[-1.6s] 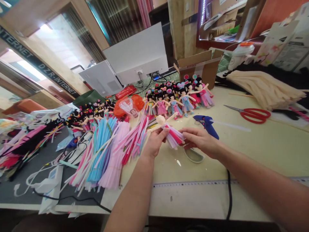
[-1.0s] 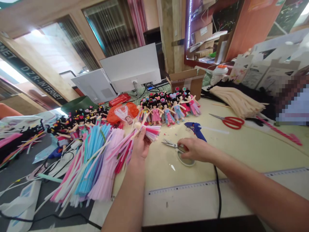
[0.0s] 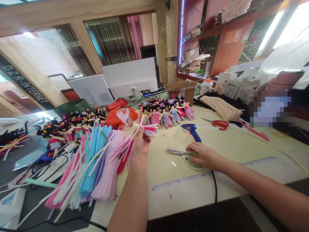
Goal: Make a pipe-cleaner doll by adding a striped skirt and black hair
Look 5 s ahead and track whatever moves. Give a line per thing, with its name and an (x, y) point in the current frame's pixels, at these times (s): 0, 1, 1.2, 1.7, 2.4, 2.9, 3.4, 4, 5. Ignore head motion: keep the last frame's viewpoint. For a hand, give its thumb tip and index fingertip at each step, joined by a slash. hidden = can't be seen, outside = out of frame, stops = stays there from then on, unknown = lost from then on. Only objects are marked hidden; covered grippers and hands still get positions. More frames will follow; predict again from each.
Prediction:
blue hot glue gun: (192, 130) (209, 123) stops
right hand: (191, 155)/(189, 151) (209, 130)/(212, 131) (209, 131)/(213, 137) (171, 124)/(165, 123) (165, 129)/(162, 129) (161, 135)/(156, 135) (168, 132)/(163, 131) (180, 126)/(176, 127) (176, 127)/(172, 129)

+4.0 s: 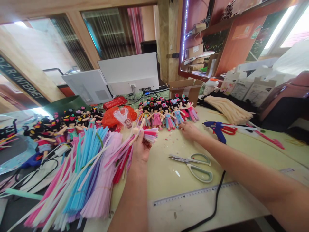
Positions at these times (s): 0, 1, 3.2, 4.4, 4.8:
right hand: (183, 129)/(179, 129) (180, 130)/(175, 131) (185, 135)/(181, 135) (175, 141)/(175, 143) (182, 140)/(178, 137)

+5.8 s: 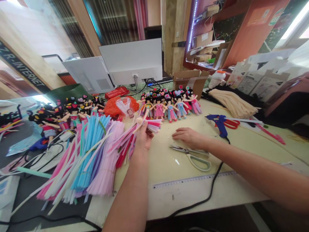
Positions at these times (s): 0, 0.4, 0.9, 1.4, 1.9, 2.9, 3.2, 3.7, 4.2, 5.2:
right hand: (178, 139)/(170, 142) (175, 138)/(174, 141) (182, 129)/(177, 128) (178, 142)/(170, 141) (186, 142)/(180, 128) (182, 136)/(180, 138) (178, 123)/(179, 121) (190, 62)/(192, 63) unknown

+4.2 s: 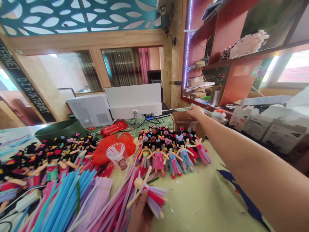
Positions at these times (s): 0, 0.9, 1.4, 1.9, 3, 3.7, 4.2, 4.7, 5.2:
pipe-cleaner doll with striped skirt: (151, 195) (152, 195) (154, 197) (155, 197) (176, 212) (181, 219) (177, 216) (180, 215) (179, 216)
left hand: (150, 188)/(149, 186) (151, 191)/(150, 192) (153, 191)/(152, 192) (151, 195)/(154, 193) (178, 212)/(177, 206) (187, 218)/(182, 211) (183, 214)/(179, 208) (182, 213)/(179, 210) (184, 217)/(180, 212)

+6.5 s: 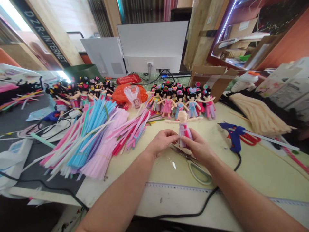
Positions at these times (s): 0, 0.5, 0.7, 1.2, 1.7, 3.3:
pipe-cleaner doll with striped skirt: (184, 130) (184, 130) (185, 130) (180, 135) (181, 136) (183, 133)
left hand: (182, 137)/(179, 140) (183, 139)/(179, 139) (181, 136)/(179, 136) (179, 130)/(178, 133) (181, 131)/(179, 131) (174, 162)/(184, 161)
right hand: (180, 136)/(180, 134) (180, 136)/(181, 136) (181, 135)/(181, 135) (185, 131)/(177, 137) unknown

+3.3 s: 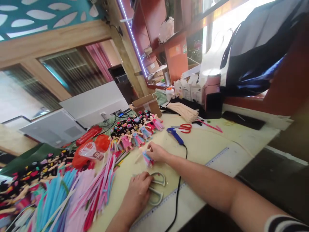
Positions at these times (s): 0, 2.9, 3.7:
thin beige stick: hidden (178, 112) (194, 125)
right hand: (146, 155)/(148, 151) (186, 112)/(192, 118) (192, 129)/(195, 135)

